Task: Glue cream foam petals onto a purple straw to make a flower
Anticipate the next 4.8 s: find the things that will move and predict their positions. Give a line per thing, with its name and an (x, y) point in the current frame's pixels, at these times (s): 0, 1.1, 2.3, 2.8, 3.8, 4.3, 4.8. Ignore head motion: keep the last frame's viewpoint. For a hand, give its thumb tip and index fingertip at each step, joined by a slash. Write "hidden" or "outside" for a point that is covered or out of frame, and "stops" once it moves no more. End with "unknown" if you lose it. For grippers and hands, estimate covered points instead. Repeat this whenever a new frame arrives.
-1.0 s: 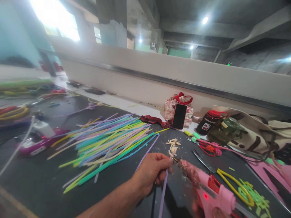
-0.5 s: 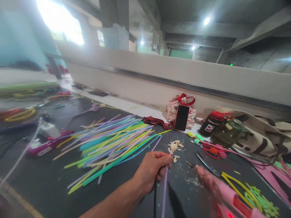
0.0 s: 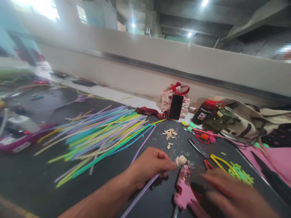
purple straw with cream flower head: (155, 178) (150, 187) (150, 184) (150, 184) (152, 180) (157, 168) (153, 161)
left hand: (176, 166)/(171, 170) (179, 177)/(174, 180) (176, 174)/(173, 177) (175, 174)/(173, 177) (175, 170)/(174, 174) (173, 158)/(173, 163) (167, 144)/(165, 149)
right hand: (208, 184)/(198, 176) (185, 165)/(183, 171) (185, 168)/(184, 171) (184, 168)/(182, 172) (190, 164)/(182, 164) (191, 154)/(186, 157) (182, 147)/(178, 149)

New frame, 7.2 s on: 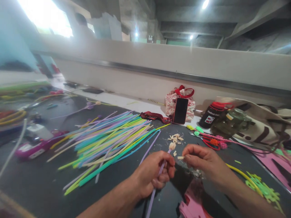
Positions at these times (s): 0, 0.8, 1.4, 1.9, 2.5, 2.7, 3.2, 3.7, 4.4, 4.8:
purple straw with cream flower head: (160, 173) (162, 180) (162, 180) (163, 180) (163, 177) (163, 177) (163, 176) (168, 174) (170, 176) (159, 169)
left hand: (172, 158)/(173, 165) (172, 170)/(171, 173) (174, 171)/(172, 175) (174, 173)/(173, 175) (174, 170)/(172, 173) (173, 169)/(170, 172) (173, 164)/(170, 172) (172, 168)/(166, 181) (173, 169)/(168, 182) (166, 152)/(168, 168)
right hand: (184, 158)/(184, 162) (186, 162)/(183, 165) (186, 160)/(183, 163) (185, 159)/(183, 163) (185, 158)/(181, 161) (184, 156)/(179, 159) (188, 150)/(182, 142) (186, 180)/(174, 144) (188, 179)/(175, 146) (182, 164)/(182, 167)

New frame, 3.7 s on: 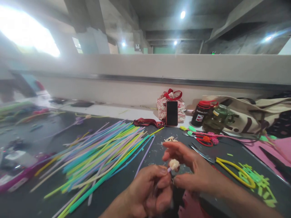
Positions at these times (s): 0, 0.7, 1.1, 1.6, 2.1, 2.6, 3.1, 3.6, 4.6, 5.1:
purple straw with cream flower head: (161, 180) (163, 182) (151, 177) (158, 177) (159, 176) (152, 187) (159, 195) (159, 192) (149, 183) (157, 184)
left hand: (165, 173)/(160, 188) (166, 174)/(162, 189) (157, 158)/(159, 175) (162, 160)/(171, 173) (164, 157)/(161, 163) (173, 168)/(172, 175) (181, 185)/(180, 194) (181, 182)/(178, 190) (170, 163)/(167, 170) (168, 160)/(165, 167)
right hand: (178, 183)/(164, 149) (180, 182)/(163, 151) (174, 167)/(176, 170) (152, 187)/(154, 198) (155, 176)/(162, 187) (190, 160)/(183, 151) (193, 195)/(179, 177) (188, 183)/(180, 177) (201, 168)/(202, 173) unknown

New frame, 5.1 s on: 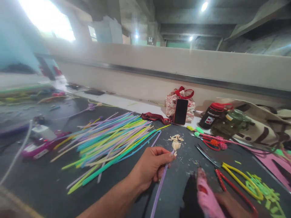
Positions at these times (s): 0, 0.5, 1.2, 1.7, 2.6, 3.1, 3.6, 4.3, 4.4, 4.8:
pink hot glue gun: hidden hidden (222, 192) (219, 194) (224, 196) (226, 198) (190, 194) stops
purple straw with cream flower head: (163, 176) (167, 175) (170, 178) (169, 176) (169, 176) (165, 175) (160, 172) (155, 170) (155, 171) (155, 168)
left hand: (175, 155)/(172, 162) (175, 157)/(176, 162) (179, 160)/(178, 165) (179, 158)/(175, 165) (178, 159)/(175, 167) (175, 156)/(175, 160) (172, 152)/(172, 156) (171, 151)/(169, 155) stops

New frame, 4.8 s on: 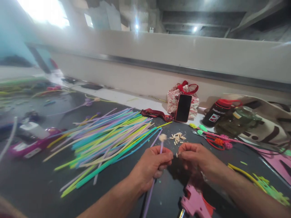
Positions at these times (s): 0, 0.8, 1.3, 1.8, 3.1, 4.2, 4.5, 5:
purple straw with cream flower head: (156, 171) (154, 172) (159, 174) (159, 172) (161, 174) (160, 187) stops
cream foam petal: (177, 155) (177, 156) (178, 156) (178, 157) (182, 164) (181, 165) (181, 162) (180, 161)
left hand: (174, 154)/(169, 156) (174, 156)/(171, 159) (182, 163)/(175, 164) (180, 163)/(174, 165) (179, 162)/(179, 169) (177, 169)/(182, 187) (176, 171)/(183, 188) (178, 169)/(181, 187)
right hand: (180, 154)/(180, 158) (174, 152)/(174, 156) (179, 165)/(180, 164) (179, 163)/(178, 164) (183, 164)/(185, 169) (188, 163)/(186, 168) (189, 162)/(186, 165) (188, 161)/(185, 166)

